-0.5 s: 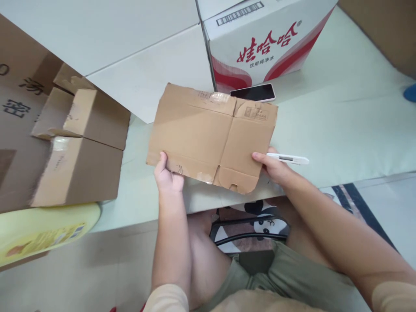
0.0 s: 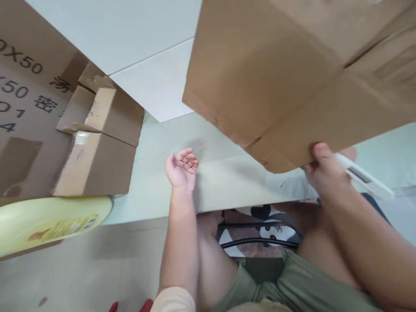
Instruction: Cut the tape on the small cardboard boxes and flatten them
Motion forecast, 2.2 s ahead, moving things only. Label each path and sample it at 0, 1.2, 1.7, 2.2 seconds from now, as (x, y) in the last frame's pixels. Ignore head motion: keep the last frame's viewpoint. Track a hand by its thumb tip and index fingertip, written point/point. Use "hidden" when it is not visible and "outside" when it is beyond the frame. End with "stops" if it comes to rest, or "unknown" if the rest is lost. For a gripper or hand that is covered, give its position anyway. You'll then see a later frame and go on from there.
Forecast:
flattened brown cardboard box: (299, 74) outside (356, 26) (356, 26)
white utility knife: (361, 176) outside (409, 52) (237, 100)
left hand: (171, 151)/(188, 152) (189, 143)/(196, 157) (194, 145)/(200, 160) (175, 153)/(179, 168)
right hand: (317, 143)/(327, 145) outside (377, 55)/(386, 38) (205, 109)/(207, 115)

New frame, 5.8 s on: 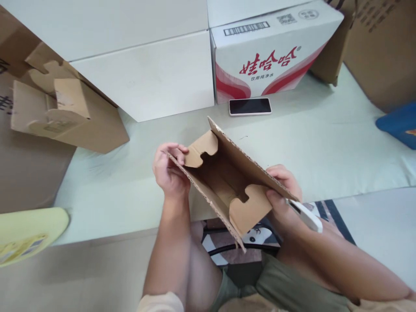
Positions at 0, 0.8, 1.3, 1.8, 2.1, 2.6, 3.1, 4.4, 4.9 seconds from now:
white utility knife: hidden (283, 179) (291, 193) (310, 219) (300, 217) (294, 217) (289, 218) (285, 220) (284, 220)
small taped brown cardboard box: (228, 180) (204, 180) (221, 133) (222, 152) stops
left hand: (167, 149)/(177, 150) (163, 152)/(168, 145) (178, 148)/(190, 153) (212, 170)/(208, 172) (203, 165)/(196, 143) (208, 168)/(210, 150) stops

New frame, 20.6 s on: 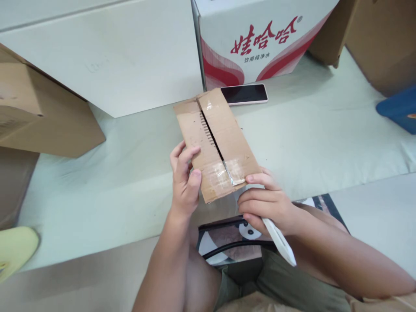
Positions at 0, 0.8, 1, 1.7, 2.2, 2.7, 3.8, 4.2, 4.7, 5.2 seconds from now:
white utility knife: (276, 236) (274, 235) (274, 234) (279, 238) (276, 235) (275, 234) (324, 194) (300, 195) (315, 201) (335, 223)
small taped brown cardboard box: (215, 146) (215, 145) (216, 145) (217, 143) (216, 144) (215, 144) (216, 142) (216, 142) (218, 141) (228, 143)
left hand: (198, 172)/(199, 150) (197, 172)/(199, 150) (198, 172)/(199, 150) (200, 176)/(200, 151) (202, 177)/(200, 153) (225, 192)/(220, 179) (231, 189)/(221, 174) (233, 189)/(223, 175) (232, 189)/(221, 174) (237, 194)/(226, 172)
right hand: (243, 213)/(241, 216) (242, 212)/(240, 216) (242, 212)/(240, 215) (244, 212)/(241, 217) (243, 210)/(241, 216) (241, 210)/(238, 215) (290, 186)/(267, 176) (252, 177)/(249, 175) (259, 186)/(257, 191) (273, 202)/(272, 205)

